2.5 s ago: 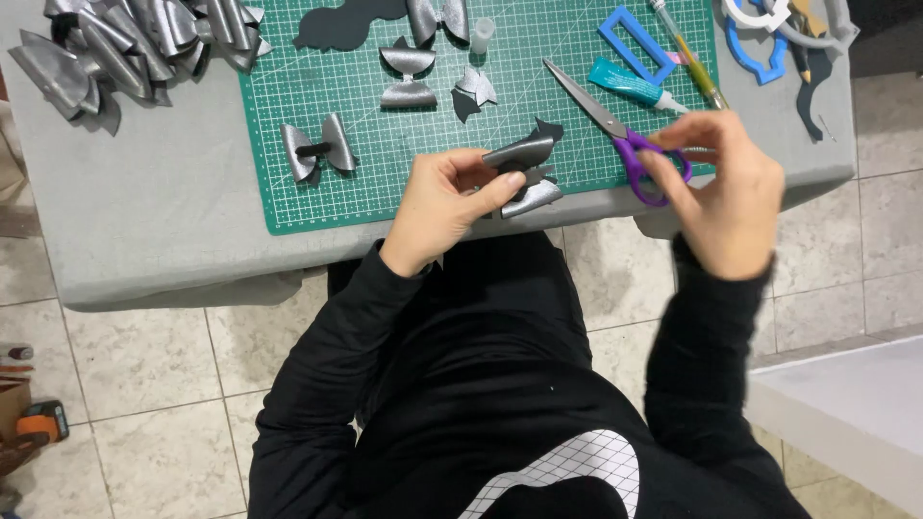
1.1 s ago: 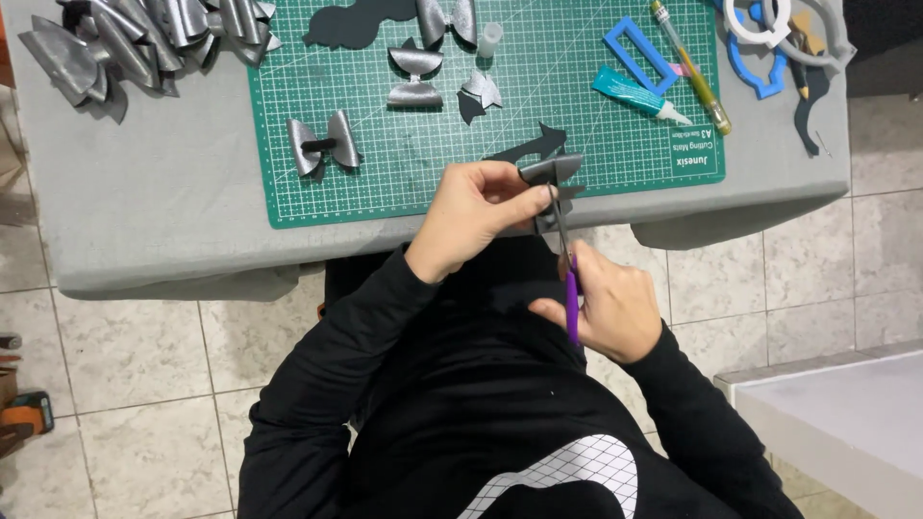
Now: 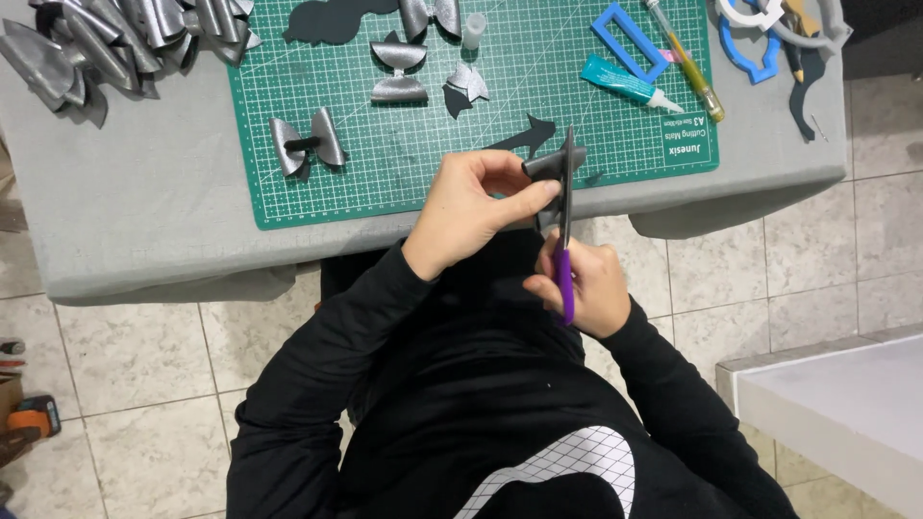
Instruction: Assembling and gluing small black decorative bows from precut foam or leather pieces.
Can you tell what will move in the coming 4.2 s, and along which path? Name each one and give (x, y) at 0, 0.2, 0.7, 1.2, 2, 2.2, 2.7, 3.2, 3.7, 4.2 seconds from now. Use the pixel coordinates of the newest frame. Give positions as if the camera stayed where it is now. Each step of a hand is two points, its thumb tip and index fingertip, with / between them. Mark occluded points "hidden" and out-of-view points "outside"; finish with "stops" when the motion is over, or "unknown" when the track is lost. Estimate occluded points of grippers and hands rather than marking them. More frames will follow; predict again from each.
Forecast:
silver and black bow: (549, 182) (530, 177) (512, 190) (506, 214) (529, 236) (528, 252) (517, 248) (503, 220) (499, 220) (502, 240)
purple-handled scissors: (564, 242) (607, 215) (672, 146) (650, 157) stops
left hand: (548, 192)/(536, 196) (526, 182)/(522, 178) (508, 196)/(511, 184) (504, 223)/(506, 208) (515, 252)/(516, 236) (513, 266)/(514, 255) (509, 262)/(509, 249) (501, 233)/(498, 219) (502, 238)/(504, 214) (504, 252)/(495, 226)
right hand: (523, 280)/(554, 274) (561, 254)/(594, 237) (677, 183)/(686, 155) (626, 218)/(616, 218) (544, 246)/(558, 230) (540, 262)/(551, 245) (528, 256)/(539, 243) (518, 230)/(523, 217) (514, 227)/(520, 213) (516, 240)/(523, 231)

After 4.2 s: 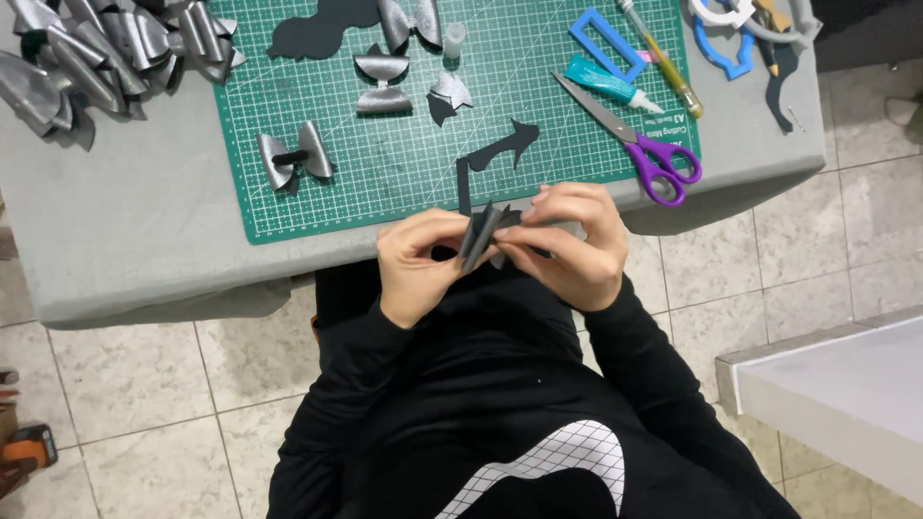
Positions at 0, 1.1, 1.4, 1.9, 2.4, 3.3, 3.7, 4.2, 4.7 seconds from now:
silver and black bow: (487, 235) (500, 253) (511, 257) (519, 270) (522, 267) (526, 267) stops
teal glue tube: (607, 84) (692, 118) (643, 201) (604, 189) (599, 192) (604, 195) (607, 193) (610, 187) (615, 188)
left hand: (490, 248)/(481, 223) (502, 240)/(487, 239) (506, 251)/(496, 250) (511, 263)/(501, 261) (516, 258)/(506, 257) (520, 258)/(511, 258) stops
right hand: (502, 235)/(507, 224) (712, 81)/(706, 79) (713, 161)/(680, 174) (656, 145)/(632, 160) (646, 149)/(626, 166) (646, 152)/(631, 167) (650, 152)/(633, 167) (656, 147)/(636, 165) (658, 147)/(639, 165)

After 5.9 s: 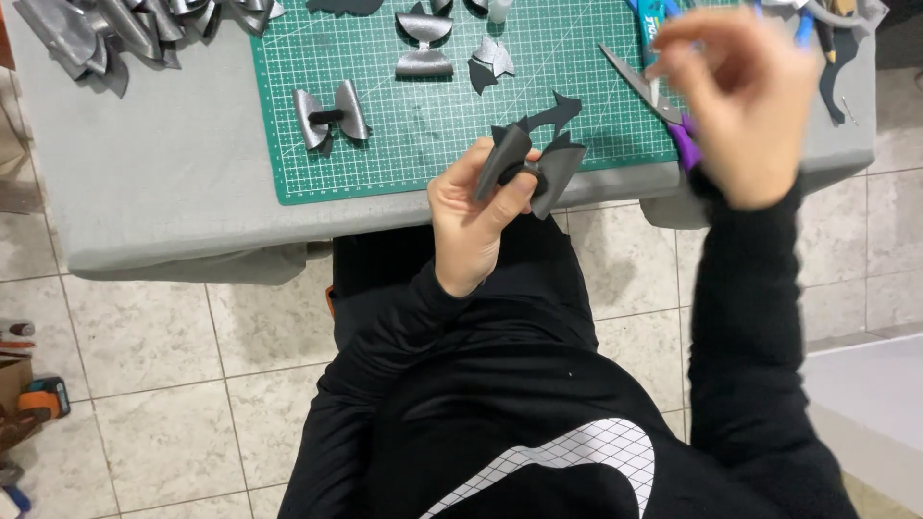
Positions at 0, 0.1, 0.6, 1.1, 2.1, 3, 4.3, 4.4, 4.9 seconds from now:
silver and black bow: (531, 167) (534, 170) (538, 170) (541, 172) (483, 174) (462, 178) stops
purple-handled scissors: (672, 121) (672, 121) (672, 121) (672, 121) (672, 121) (686, 104) (682, 121) stops
left hand: (534, 180)/(533, 157) (538, 183)/(537, 165) (536, 186)/(535, 162) (537, 186)/(536, 164) (491, 175)/(495, 151) (464, 181)/(472, 162) (468, 188)/(470, 169) stops
right hand: (663, 56)/(663, 44) (616, 124)/(609, 99) (555, 189)/(579, 164) (556, 186)/(581, 168) (548, 211)/(560, 189) (677, 122)/(692, 100) (559, 128)/(561, 110) (560, 132)/(565, 114) (542, 143)/(551, 142)

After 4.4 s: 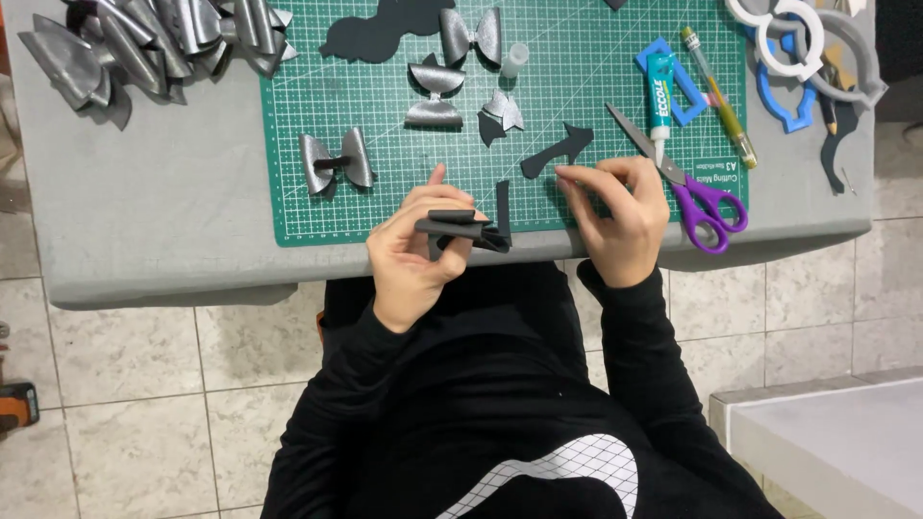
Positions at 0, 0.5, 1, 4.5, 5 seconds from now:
silver and black bow: (464, 229) (463, 226) (465, 221) (484, 234) (483, 236)
left hand: (471, 235)/(473, 217) (469, 234)/(473, 219) (476, 229)/(478, 217) (491, 246)/(494, 223) (492, 248)/(495, 226)
right hand: (563, 182)/(568, 168) (545, 192)/(553, 192) (543, 193)/(553, 191) unknown

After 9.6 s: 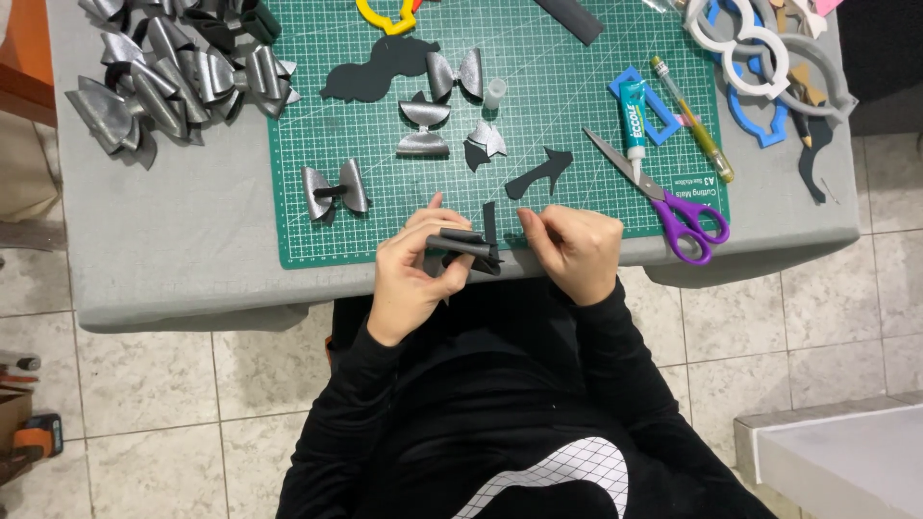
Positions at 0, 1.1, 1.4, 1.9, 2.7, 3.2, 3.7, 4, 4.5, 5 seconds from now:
silver and black bow: (464, 249) (466, 251) (467, 251) (467, 251) (468, 252) (466, 252) (467, 252) (460, 247) (507, 214) (511, 206)
left hand: (468, 258)/(470, 240) (471, 261)/(473, 241) (473, 260)/(475, 243) (471, 261)/(473, 241) (472, 262)/(474, 242) (471, 262)/(476, 243) (472, 261)/(474, 241) (468, 253)/(470, 235) (508, 219)/(513, 194) (508, 221)/(521, 192)
right hand: (520, 208)/(545, 236) (513, 229)/(539, 241) (543, 232)/(550, 254) (518, 235)/(548, 249) (522, 221)/(553, 251) (525, 208)/(557, 240) (525, 210)/(555, 242) (527, 208)/(553, 238) (516, 246)/(541, 211) (525, 232)/(542, 212)

